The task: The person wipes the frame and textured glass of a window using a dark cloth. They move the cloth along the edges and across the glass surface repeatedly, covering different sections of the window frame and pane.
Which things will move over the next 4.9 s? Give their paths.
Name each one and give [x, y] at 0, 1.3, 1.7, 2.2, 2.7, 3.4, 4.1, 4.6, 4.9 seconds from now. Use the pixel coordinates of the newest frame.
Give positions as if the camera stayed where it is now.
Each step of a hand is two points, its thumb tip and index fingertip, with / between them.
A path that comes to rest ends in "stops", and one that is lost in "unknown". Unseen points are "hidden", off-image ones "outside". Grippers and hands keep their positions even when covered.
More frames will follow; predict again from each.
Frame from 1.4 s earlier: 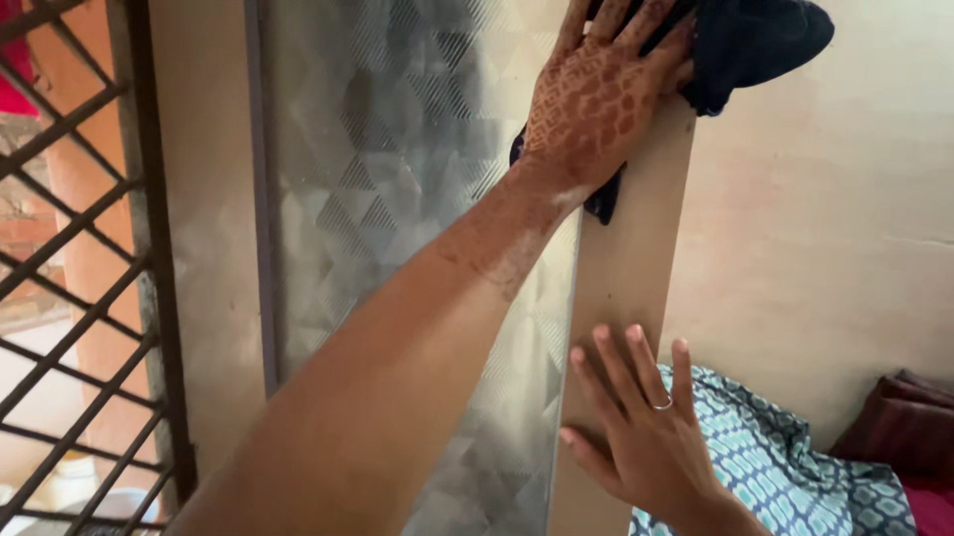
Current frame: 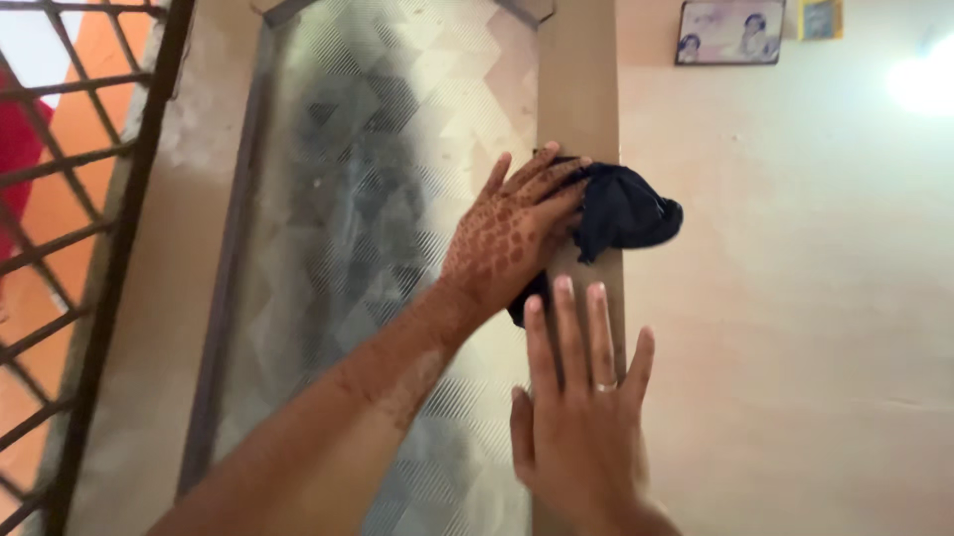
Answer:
dark cloth: [599, 211] [580, 51] [588, 49] [590, 43] [609, 1] outside outside outside outside
left hand: [570, 221]/[582, 175] [567, 59]/[561, 49] [570, 55]/[568, 27] [567, 49]/[571, 15] [586, 14]/outside outside outside outside [381, 4]/[354, 1]
right hand: [516, 391]/[539, 300] [526, 416]/[507, 350] [513, 270]/[564, 198] [512, 205]/[548, 116] [510, 218]/[542, 136] [512, 212]/[537, 148] [510, 227]/[543, 146] [527, 177]/[539, 154] [529, 167]/[538, 151]

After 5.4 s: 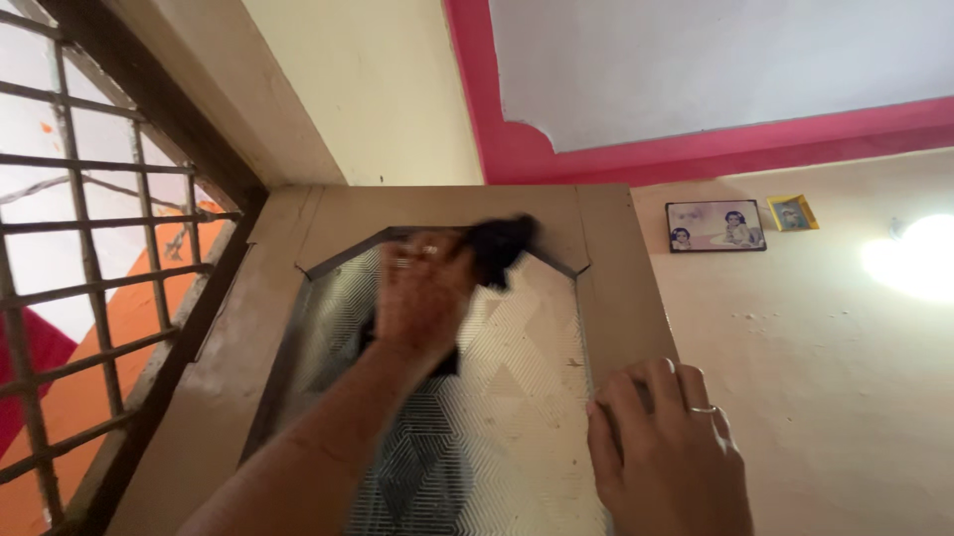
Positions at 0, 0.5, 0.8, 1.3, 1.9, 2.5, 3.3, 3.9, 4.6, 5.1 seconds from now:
dark cloth: [477, 261] [470, 253] [557, 310] [551, 294] [548, 359] [355, 269] [521, 263] [537, 287] [395, 262] [364, 341]
left hand: [471, 278]/[467, 257] [462, 276]/[443, 252] [543, 329]/[533, 288] [542, 319]/[538, 276] [542, 388]/[549, 341] [376, 291]/[350, 248] [524, 283]/[496, 242] [542, 315]/[531, 284] [411, 280]/[391, 250] [383, 371]/[343, 310]
right hand: [595, 410]/[610, 387] [596, 405]/[607, 376] [587, 400]/[604, 353] [566, 409]/[621, 323] [566, 426]/[618, 324] [559, 420]/[602, 338] [581, 410]/[600, 339] [571, 409]/[619, 333] [569, 422]/[613, 346] [580, 415]/[609, 349]

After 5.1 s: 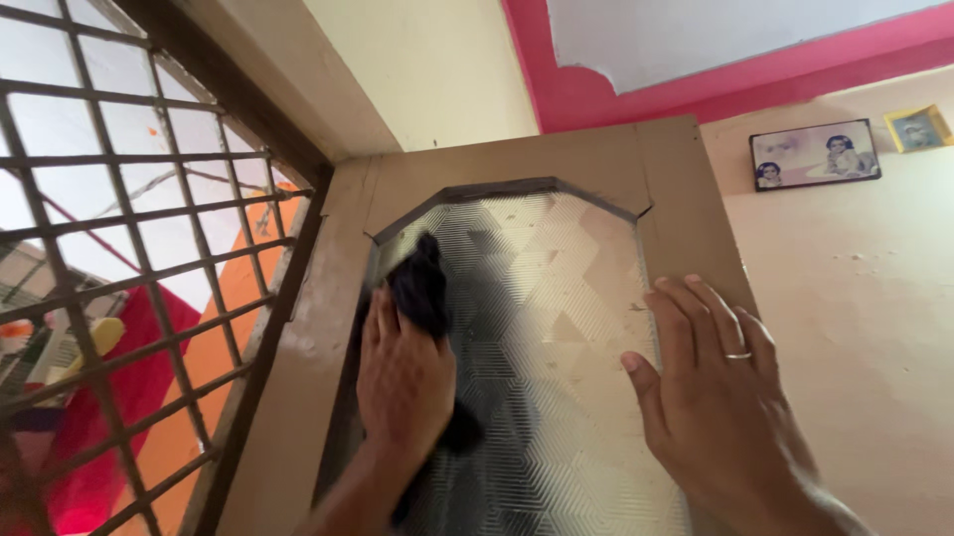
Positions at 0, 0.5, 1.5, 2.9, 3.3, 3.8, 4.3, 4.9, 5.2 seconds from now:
dark cloth: [422, 305] [533, 198] [486, 219] [616, 447] [563, 412] [530, 532] [456, 343] [433, 488] [488, 448]
left hand: [442, 331]/[400, 279] [543, 229]/[506, 211] [487, 236]/[470, 205] [621, 502]/[617, 448] [542, 446]/[562, 391] outside/[519, 489] [457, 378]/[439, 328] [432, 517]/[425, 446] [480, 494]/[471, 432]
right hand: [631, 358]/[658, 293] [614, 354]/[643, 286] [585, 394]/[649, 269] [637, 437]/[650, 302] [601, 528]/[601, 397] outside/[606, 444] outside/[610, 473] outside/[593, 455] outside/[593, 433]

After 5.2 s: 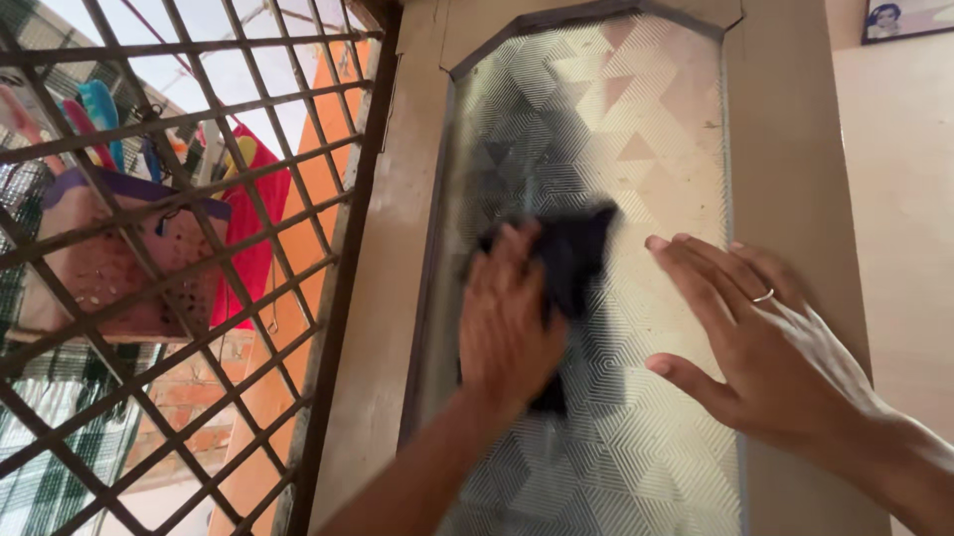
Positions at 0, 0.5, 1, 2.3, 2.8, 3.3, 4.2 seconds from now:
dark cloth: [558, 275] [592, 316] [659, 442] [643, 367] outside [485, 508] outside
left hand: [550, 312]/[542, 262] [571, 359]/[575, 311] [633, 476]/[654, 408] [709, 417]/[684, 345] outside outside/[479, 485] outside
right hand: [648, 361]/[660, 244] [652, 356]/[668, 236] [649, 369]/[663, 242] [662, 354]/[642, 275] outside/[698, 488] outside outside

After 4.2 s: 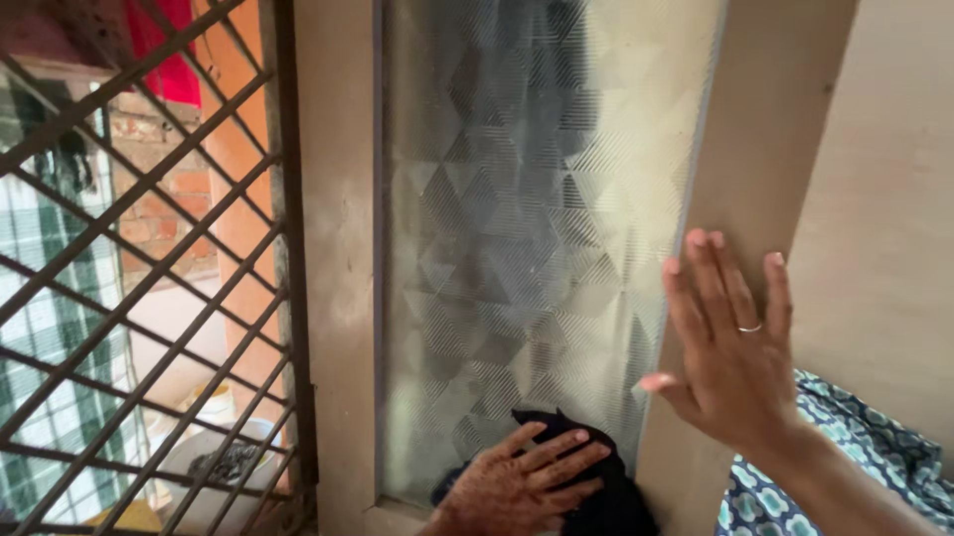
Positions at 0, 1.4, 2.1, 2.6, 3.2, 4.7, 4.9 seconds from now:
dark cloth: [581, 484] [611, 474] [611, 409] [447, 267] [462, 216] outside [642, 31]
left hand: [570, 512]/[600, 469] [577, 489]/[590, 438] [589, 438]/[591, 374] [483, 283]/[428, 233] [484, 224]/[454, 166] outside [620, 57]/outside
right hand: [639, 377]/[673, 263] [625, 353]/[644, 279] [632, 354]/[639, 282] [653, 336]/[664, 268] [622, 368]/[689, 276] [659, 38]/outside [636, 53]/outside

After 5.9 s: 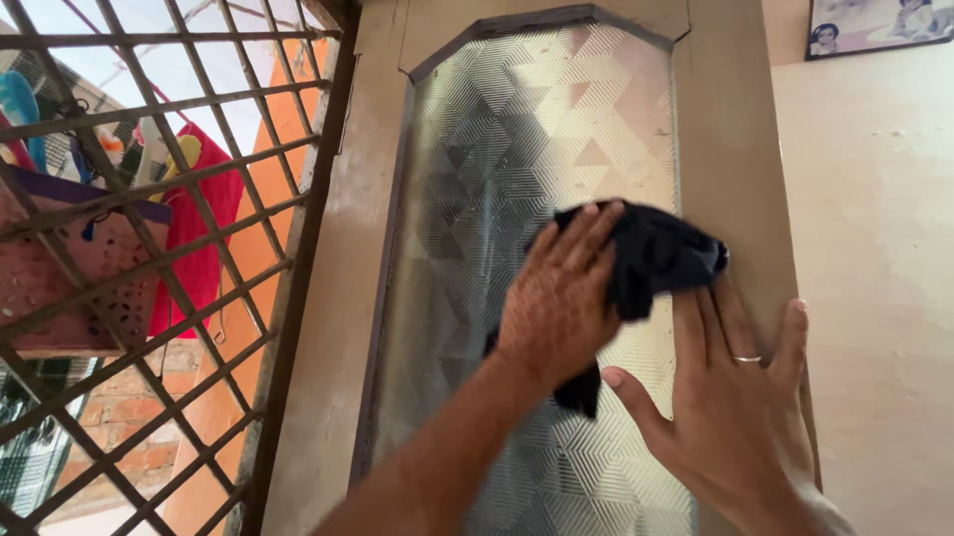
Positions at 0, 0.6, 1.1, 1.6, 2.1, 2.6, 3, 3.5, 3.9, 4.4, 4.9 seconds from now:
dark cloth: [634, 265] [468, 183] [541, 102] [482, 89] [596, 56] [501, 49] [649, 50] [667, 155] [643, 52] [459, 118] [498, 43]
left hand: [615, 295]/[611, 235] [481, 201]/[448, 150] [553, 132]/[524, 81] [494, 100]/[464, 61] [603, 70]/[581, 23] [524, 58]/[489, 25] [666, 76]/[637, 18] [668, 195]/[669, 118] [638, 75]/[625, 29] [487, 137]/[442, 96] [538, 57]/[474, 26]
right hand: [612, 372]/[691, 271] [656, 219]/[696, 147] [659, 185]/[697, 107] [675, 202]/[693, 117] [674, 211]/[685, 125] [676, 209]/[692, 121] [673, 196]/[707, 114] [648, 197]/[738, 131] [647, 193]/[715, 130] [656, 208]/[723, 145] [632, 203]/[705, 132]

